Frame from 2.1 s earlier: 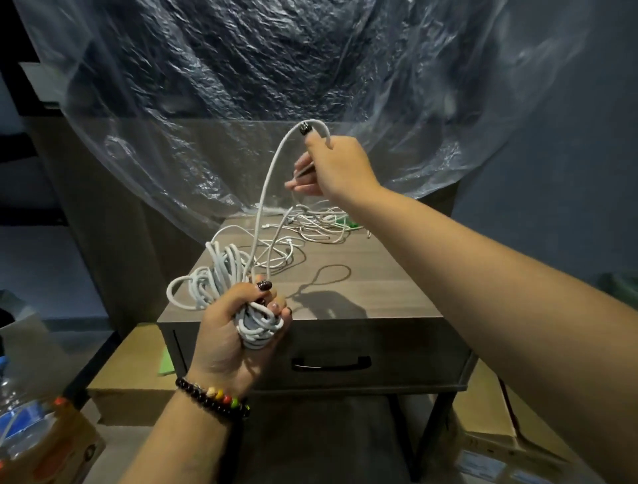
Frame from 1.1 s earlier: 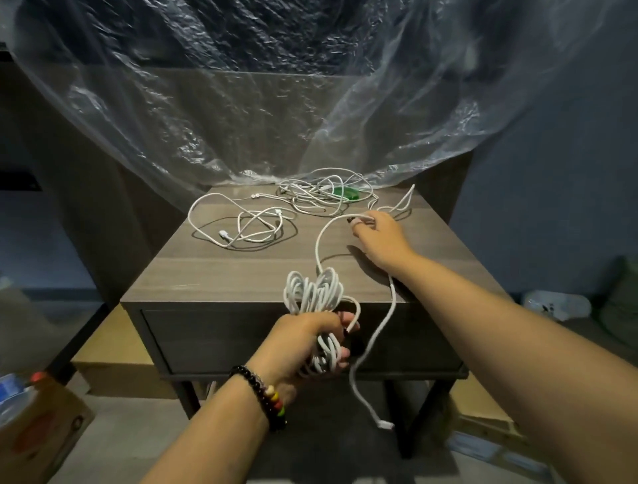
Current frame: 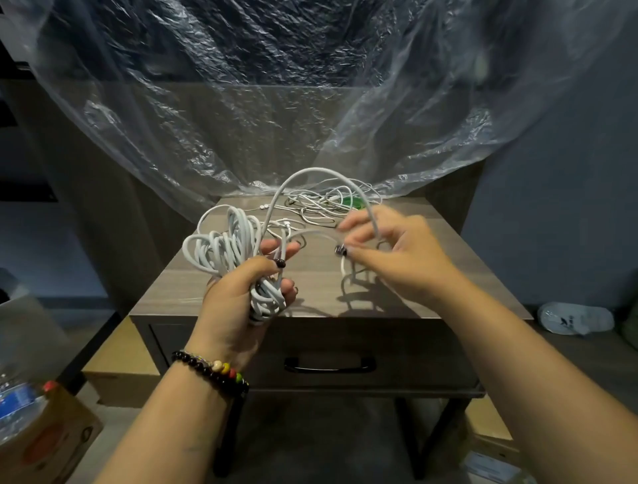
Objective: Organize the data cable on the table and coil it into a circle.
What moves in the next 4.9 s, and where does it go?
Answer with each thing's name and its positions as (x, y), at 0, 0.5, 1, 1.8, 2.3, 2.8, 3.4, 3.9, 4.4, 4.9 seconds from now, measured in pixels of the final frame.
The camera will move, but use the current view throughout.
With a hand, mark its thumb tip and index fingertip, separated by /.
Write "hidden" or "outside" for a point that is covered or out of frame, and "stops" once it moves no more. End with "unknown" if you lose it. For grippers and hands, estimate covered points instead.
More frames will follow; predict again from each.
thick white data cable: (244, 259) (268, 277) (265, 292) (261, 289) (244, 281) (218, 286) (288, 308) (294, 317) (270, 291) (316, 325)
left hand: (281, 265)/(286, 245) (306, 291)/(316, 264) (305, 302)/(321, 294) (306, 318)/(333, 285) (282, 279)/(299, 267) (254, 259)/(251, 277) (330, 332)/(343, 324) (326, 348)/(353, 337) (311, 306)/(306, 306) (335, 357)/(337, 330)
right hand: (341, 252)/(343, 254) (350, 263)/(349, 264) (352, 250)/(337, 230) (336, 314)/(315, 302) (330, 311)/(322, 320) (328, 341)/(320, 354) (337, 313)/(337, 304) (366, 299)/(357, 291) (376, 286)/(369, 295) (384, 269)/(372, 271)

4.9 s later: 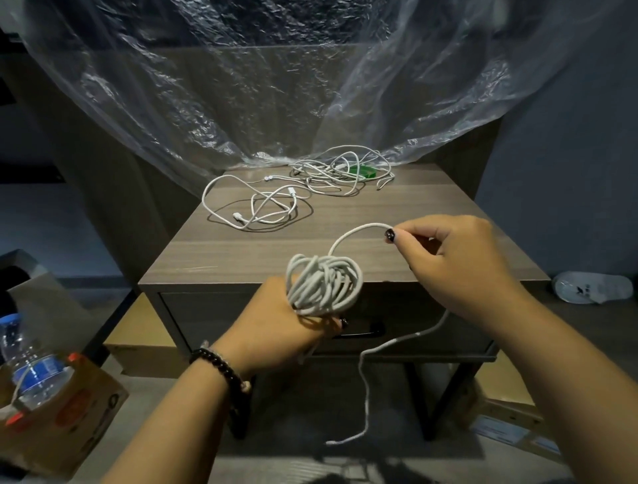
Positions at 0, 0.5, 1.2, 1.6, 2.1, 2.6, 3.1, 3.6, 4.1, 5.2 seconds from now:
thick white data cable: (323, 287) (280, 259) (253, 240) (232, 246) (198, 258) (257, 264) (293, 274) (310, 282) (270, 262) (199, 269)
left hand: (344, 319)/(344, 292) (316, 270)/(316, 267) (307, 233)/(294, 227) (275, 236)/(270, 235) (211, 230)/(229, 215) (287, 268)/(303, 269) (319, 310)/(353, 298) (337, 321)/(335, 299) (305, 250)/(308, 251) (212, 236)/(229, 233)
right hand: (392, 230)/(380, 232) (353, 274)/(324, 256) (323, 288)/(314, 302) (316, 305)/(288, 297) (334, 306)/(332, 338) (365, 262)/(363, 264) (369, 263)/(370, 270) (385, 252)/(393, 267) (344, 278)/(327, 273) (320, 334)/(302, 350)

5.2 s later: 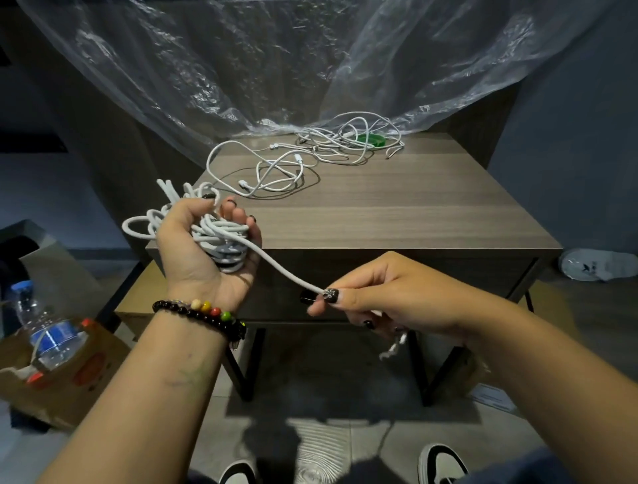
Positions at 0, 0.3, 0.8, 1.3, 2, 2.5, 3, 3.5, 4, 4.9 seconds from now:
thick white data cable: (207, 230) (250, 233) (304, 262) (280, 241) (329, 271) (295, 230) (304, 239) (283, 235) (269, 219) (295, 229)
left hand: (219, 198)/(236, 195) (271, 220)/(283, 225) (331, 270)/(347, 277) (311, 255)/(345, 243) (348, 316)/(369, 299) (324, 247)/(344, 238) (337, 251)/(340, 238) (309, 233)/(327, 226) (307, 225)/(315, 225) (343, 251)/(348, 223)
right hand: (328, 296)/(310, 310) (360, 252)/(356, 257) (358, 245)/(349, 240) (379, 226)/(374, 227) (401, 198)/(394, 200) (379, 246)/(353, 218) (380, 277)/(365, 271) (357, 289)/(367, 289) (342, 272)/(352, 268) (342, 266)/(350, 278)

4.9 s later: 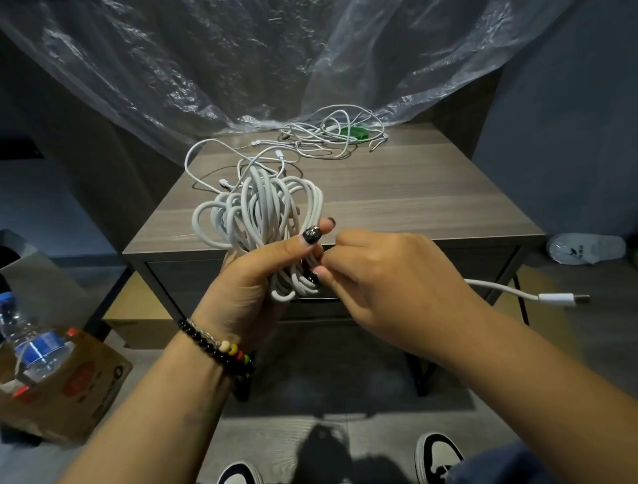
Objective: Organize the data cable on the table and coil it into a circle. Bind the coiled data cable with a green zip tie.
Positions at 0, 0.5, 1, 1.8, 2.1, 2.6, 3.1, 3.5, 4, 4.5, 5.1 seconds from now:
thick white data cable: (269, 228) (238, 215) (243, 219) (212, 226) (265, 239) (291, 251) (332, 261) (322, 260) (335, 246) (325, 239) (270, 190)
left hand: (320, 248)/(323, 219) (297, 206)/(272, 193) (289, 217)/(289, 200) (243, 213)/(248, 213) (291, 257)/(326, 229) (323, 280)/(335, 261) (363, 288)/(339, 237) (364, 292)/(302, 206) (367, 283)/(342, 236) (350, 279)/(344, 265) (300, 226)/(297, 214)
right hand: (319, 264)/(330, 275) (319, 249)/(313, 248) (309, 266)/(290, 252) (319, 296)/(332, 306) (326, 256)/(330, 258) (352, 239)/(344, 227) (334, 215)/(335, 256) (313, 239)/(324, 245) (333, 211)/(325, 213) (311, 201)/(312, 211) (374, 114)/(373, 114)

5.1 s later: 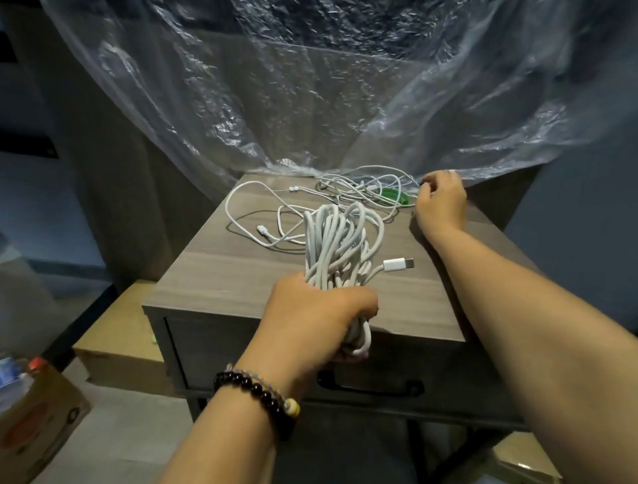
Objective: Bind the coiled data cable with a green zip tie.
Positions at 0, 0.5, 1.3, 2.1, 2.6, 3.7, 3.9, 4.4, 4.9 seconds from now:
thick white data cable: (341, 264) (349, 243) (355, 267) (380, 339) (334, 323) (392, 354) (391, 346) (411, 351) (440, 377)
green cable tie strap: (396, 197) (390, 191) (472, 262) (461, 368) (473, 414) (503, 480) (471, 483) (438, 481) outside
left hand: (372, 314)/(371, 300) (386, 289)/(385, 278) (398, 310)/(394, 291) (439, 396)/(433, 371) (394, 360)/(389, 344) (450, 417)/(435, 370) (440, 409)/(427, 374) (444, 409)/(436, 344) (507, 424)/(446, 354)
right hand: (426, 185)/(423, 184) (400, 196)/(402, 212) (467, 270)/(483, 247) (463, 338)/(447, 310) (502, 338)/(477, 311) (479, 389)/(450, 336) (438, 385)/(444, 349) (422, 383)/(454, 353) (429, 389)/(473, 377)

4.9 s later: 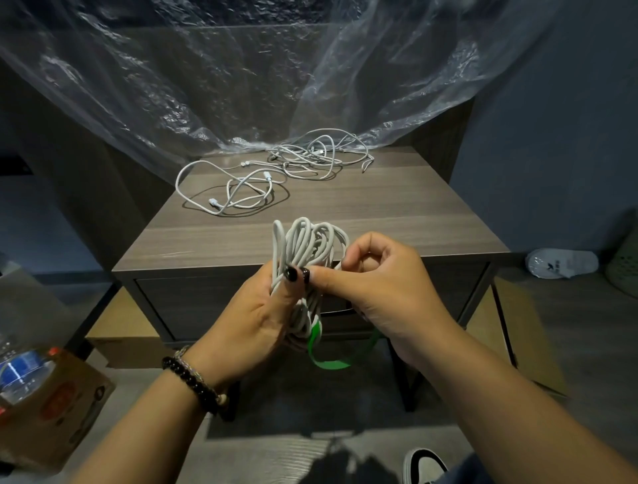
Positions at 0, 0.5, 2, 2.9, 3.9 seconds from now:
thick white data cable: (307, 267) (291, 256) (312, 291) (311, 252) (321, 247)
green cable tie strap: (324, 354) (310, 256) (300, 302) (282, 238) (290, 236)
left hand: (309, 270)/(327, 258) (262, 219)/(320, 235) (322, 251)/(337, 281) (271, 232)/(304, 256) (278, 240)/(317, 249)
right hand: (304, 279)/(341, 267) (326, 253)/(327, 248) (339, 286)/(335, 283) (309, 278)/(307, 266) (298, 268)/(338, 223)

